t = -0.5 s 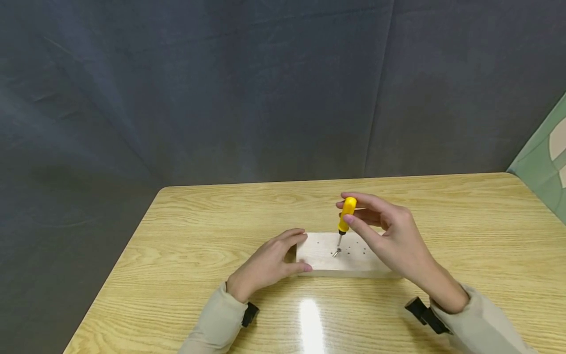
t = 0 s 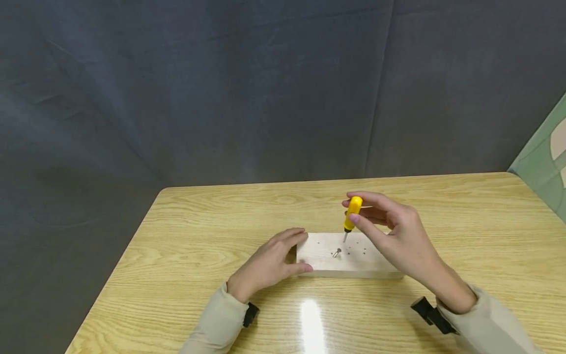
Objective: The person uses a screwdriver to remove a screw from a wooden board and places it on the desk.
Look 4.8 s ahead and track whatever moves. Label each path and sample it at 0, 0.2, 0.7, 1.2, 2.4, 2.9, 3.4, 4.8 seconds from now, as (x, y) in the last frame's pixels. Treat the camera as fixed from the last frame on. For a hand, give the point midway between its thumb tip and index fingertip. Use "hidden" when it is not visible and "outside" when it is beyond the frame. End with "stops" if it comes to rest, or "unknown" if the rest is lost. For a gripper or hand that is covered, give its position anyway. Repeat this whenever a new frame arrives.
yellow-handled screwdriver: (351, 217) (353, 218) (368, 211) (387, 212) (421, 215) (425, 215) (425, 215) (421, 226)
small metal screw: (337, 253) (337, 253) (337, 253) (337, 253) (341, 251) (337, 248) (323, 241) (283, 231)
left hand: (317, 250) (320, 249) (331, 247) (342, 248) (351, 255) (348, 252) (335, 246) (295, 234)
right hand: (353, 208) (355, 209) (372, 208) (390, 211) (425, 215) (427, 215) (428, 216) (424, 227)

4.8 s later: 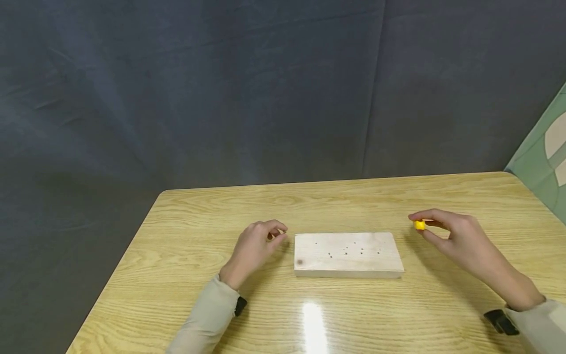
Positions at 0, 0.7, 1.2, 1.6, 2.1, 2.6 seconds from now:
yellow-handled screwdriver: (418, 225) (413, 242) (415, 244) (418, 249) stops
small metal screw: (282, 232) (276, 234) (274, 241) (271, 247) (271, 248) hidden
left hand: (294, 235) (287, 237) (286, 238) (285, 239) (283, 242) (281, 246)
right hand: (421, 227) (417, 248) (419, 254) (421, 260) stops

